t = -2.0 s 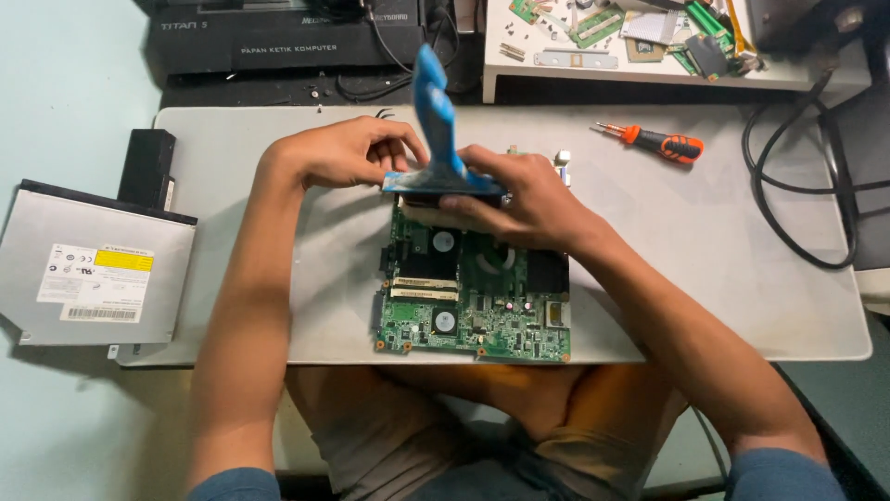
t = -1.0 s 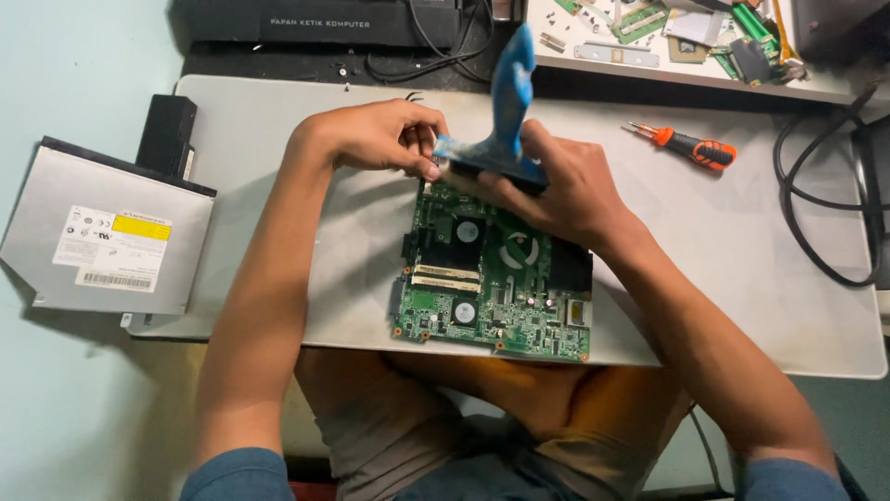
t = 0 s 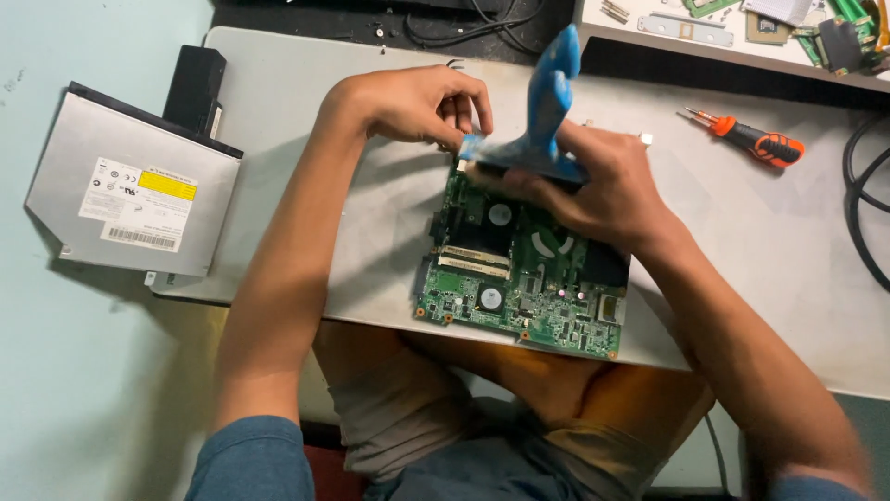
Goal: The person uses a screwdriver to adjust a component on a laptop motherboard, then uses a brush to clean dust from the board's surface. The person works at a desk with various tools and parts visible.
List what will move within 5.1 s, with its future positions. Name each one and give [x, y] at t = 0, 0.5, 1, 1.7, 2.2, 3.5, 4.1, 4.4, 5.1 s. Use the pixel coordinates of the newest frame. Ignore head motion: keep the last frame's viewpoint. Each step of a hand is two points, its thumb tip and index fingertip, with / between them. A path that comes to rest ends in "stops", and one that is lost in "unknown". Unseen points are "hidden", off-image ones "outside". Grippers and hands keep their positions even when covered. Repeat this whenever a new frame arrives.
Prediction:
blue-handled paintbrush: [540, 136] [520, 152] [516, 159] [542, 127] [553, 112] [525, 150] [542, 128] [519, 149] [530, 134]
right hand: [513, 183]/[528, 151] [500, 199]/[514, 170] [499, 190]/[524, 168] [517, 177]/[520, 154] [525, 159]/[537, 135] [499, 204]/[494, 175] [516, 178]/[512, 157] [504, 189]/[509, 151] [505, 185]/[502, 161]

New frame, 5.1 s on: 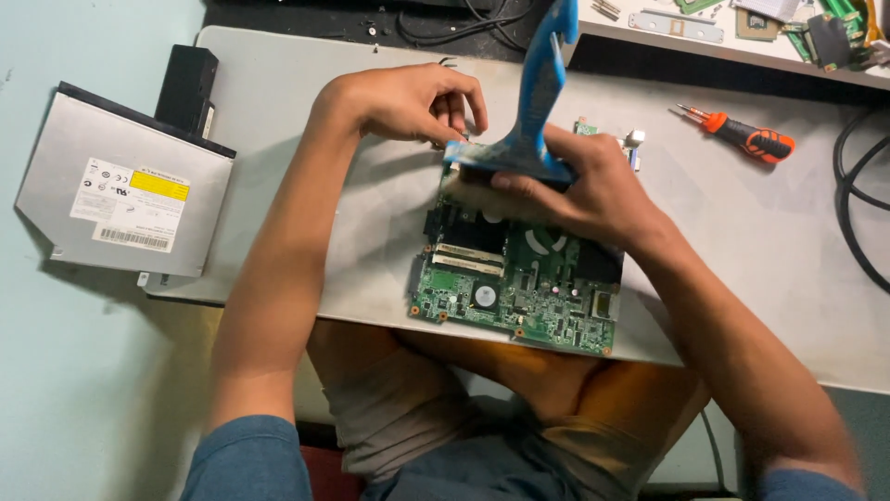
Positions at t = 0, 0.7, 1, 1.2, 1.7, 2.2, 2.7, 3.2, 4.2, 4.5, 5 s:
blue-handled paintbrush: [526, 135] [539, 116] [540, 123] [551, 105] [533, 93] [514, 101] [533, 98] [523, 101] [529, 124] [526, 107] [506, 118]
left hand: [461, 142]/[479, 136] [463, 146]/[478, 124] [463, 151]/[481, 132] [468, 148]/[482, 130] [455, 131]/[474, 125] [455, 132]/[464, 136] [451, 122]/[459, 126] [453, 124]/[447, 119] [467, 122]/[477, 115] [455, 121]/[478, 112] [465, 113]/[476, 108]
right hand: [501, 186]/[498, 162] [510, 154]/[536, 135] [515, 171]/[522, 146] [522, 136]/[558, 123] [511, 133]/[533, 107] [515, 154]/[526, 109] [534, 146]/[542, 113] [505, 154]/[521, 105] [508, 172]/[508, 136] [508, 152]/[513, 113] [496, 158]/[507, 129]

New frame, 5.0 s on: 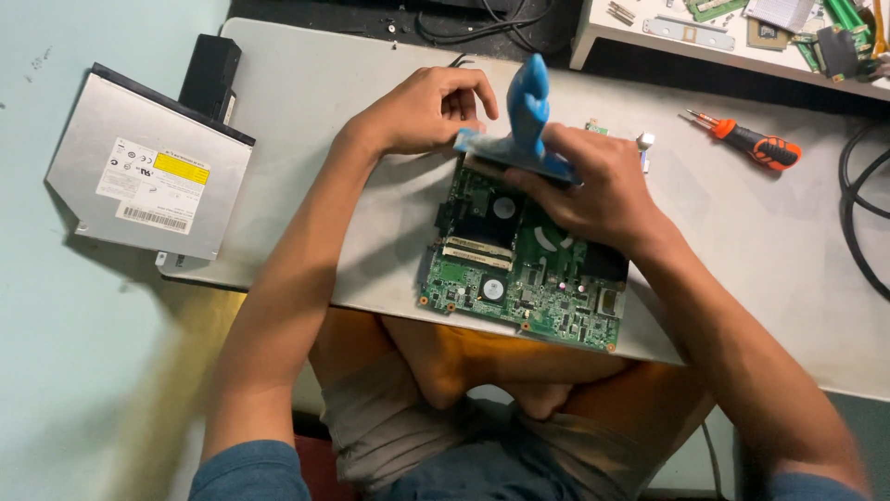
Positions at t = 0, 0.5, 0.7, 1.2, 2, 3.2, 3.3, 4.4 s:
blue-handled paintbrush: [524, 136] [526, 140] [550, 107] [553, 102] [525, 137] [556, 122] [550, 124] [584, 79]
left hand: [481, 128]/[492, 124] [481, 135]/[492, 126] [484, 139]/[493, 118] [478, 133]/[488, 116] [479, 133]/[490, 122] [463, 133]/[487, 115] [461, 130]/[492, 121] [482, 127]/[496, 115]
right hand: [512, 177]/[525, 148] [510, 189]/[510, 153] [531, 153]/[546, 114] [535, 147]/[547, 108] [508, 188]/[506, 151] [528, 160]/[540, 123] [523, 167]/[533, 133] [566, 124]/[594, 98]

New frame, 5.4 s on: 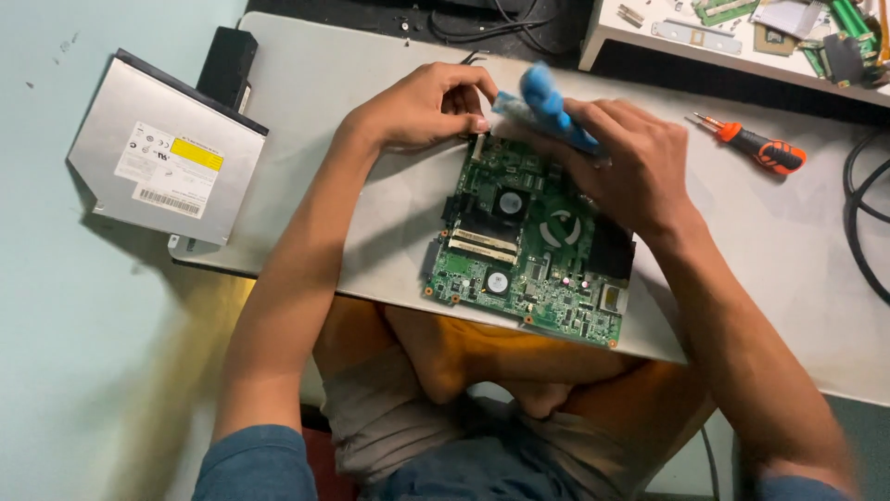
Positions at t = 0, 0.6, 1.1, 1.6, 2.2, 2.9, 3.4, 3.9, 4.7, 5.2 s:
blue-handled paintbrush: [549, 114] [572, 103] [573, 95] [614, 82] [669, 99] [678, 98] [683, 122] [682, 121] [716, 113] [696, 131]
left hand: [488, 125]/[500, 115] [491, 137]/[500, 119] [494, 141]/[500, 120] [496, 143]/[502, 121] [539, 175]/[530, 150] [529, 172]/[542, 142] [556, 220]/[567, 149] [559, 217]/[571, 156] [556, 214]/[570, 156] [558, 210]/[556, 162]
right hand: [540, 142]/[551, 112] [554, 141]/[572, 110] [558, 134]/[575, 97] [593, 121]/[626, 81] [632, 127]/[657, 102] [649, 141]/[656, 83] [632, 128]/[612, 113] [621, 116]/[635, 103] [681, 112]/[689, 71] [639, 131]/[706, 23]

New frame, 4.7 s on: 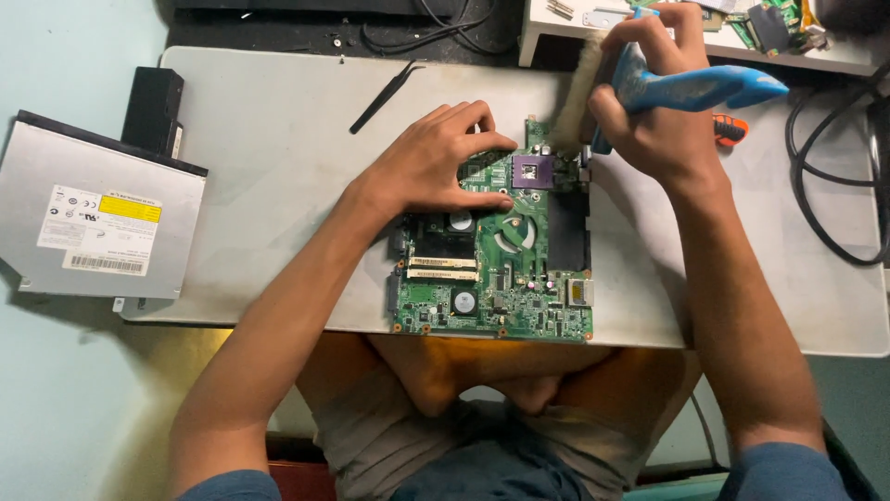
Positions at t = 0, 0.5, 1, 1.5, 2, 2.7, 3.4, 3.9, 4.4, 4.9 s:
blue-handled paintbrush: [642, 90] [623, 112] [617, 83] [583, 73] [588, 90] [591, 99] [640, 102] [616, 107] [654, 101] [641, 88]
left hand: [507, 209]/[513, 149] [508, 205]/[500, 156] [509, 181]/[500, 150] [513, 200]/[505, 154] [508, 205]/[495, 154] [510, 208]/[495, 157] [505, 206]/[494, 157] [505, 208]/[497, 158] [530, 198]/[513, 148] [532, 197]/[517, 147]
right hand: [610, 93]/[610, 51] [570, 118]/[614, 3] [572, 108]/[580, 80] [552, 119]/[564, 73] [559, 131]/[557, 90] [562, 136]/[570, 108] [602, 136]/[637, 84] [578, 118]/[576, 74] [611, 129]/[598, 102] [614, 98]/[592, 84]

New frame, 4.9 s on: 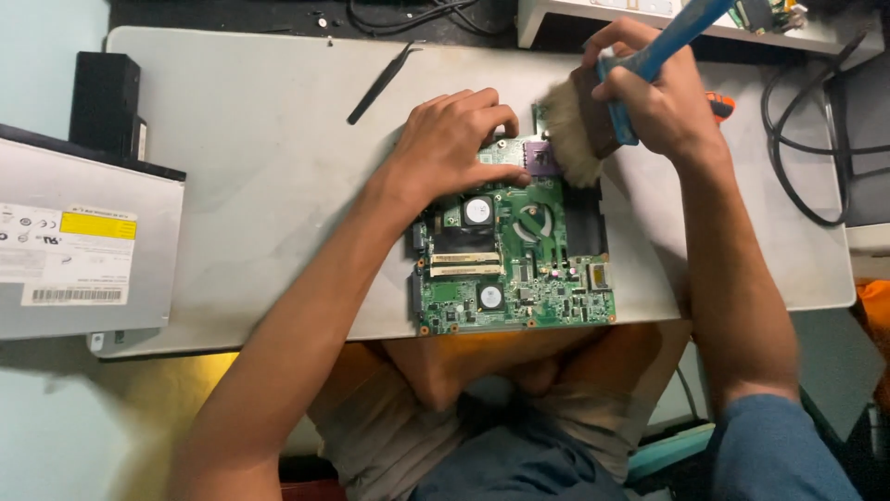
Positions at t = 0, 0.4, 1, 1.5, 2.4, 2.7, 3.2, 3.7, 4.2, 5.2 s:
blue-handled paintbrush: [637, 72] [644, 82] [601, 100] [605, 81] [565, 81] [545, 80] [545, 81] [501, 107] [488, 85] [490, 70]
left hand: [527, 186]/[508, 135] [520, 183]/[504, 132] [506, 178]/[496, 133] [506, 173]/[497, 129] [462, 163]/[460, 127] [462, 162]/[455, 144] [424, 126]/[418, 105] [416, 135]/[418, 133] stops
right hand: [611, 83]/[586, 69] [616, 101]/[598, 82] [589, 114]/[561, 104] [588, 91]/[567, 86] [535, 138]/[545, 80] [521, 117]/[542, 84] [522, 123]/[541, 89] [488, 164]/[485, 131] [479, 127]/[488, 84] [480, 114]/[498, 85]

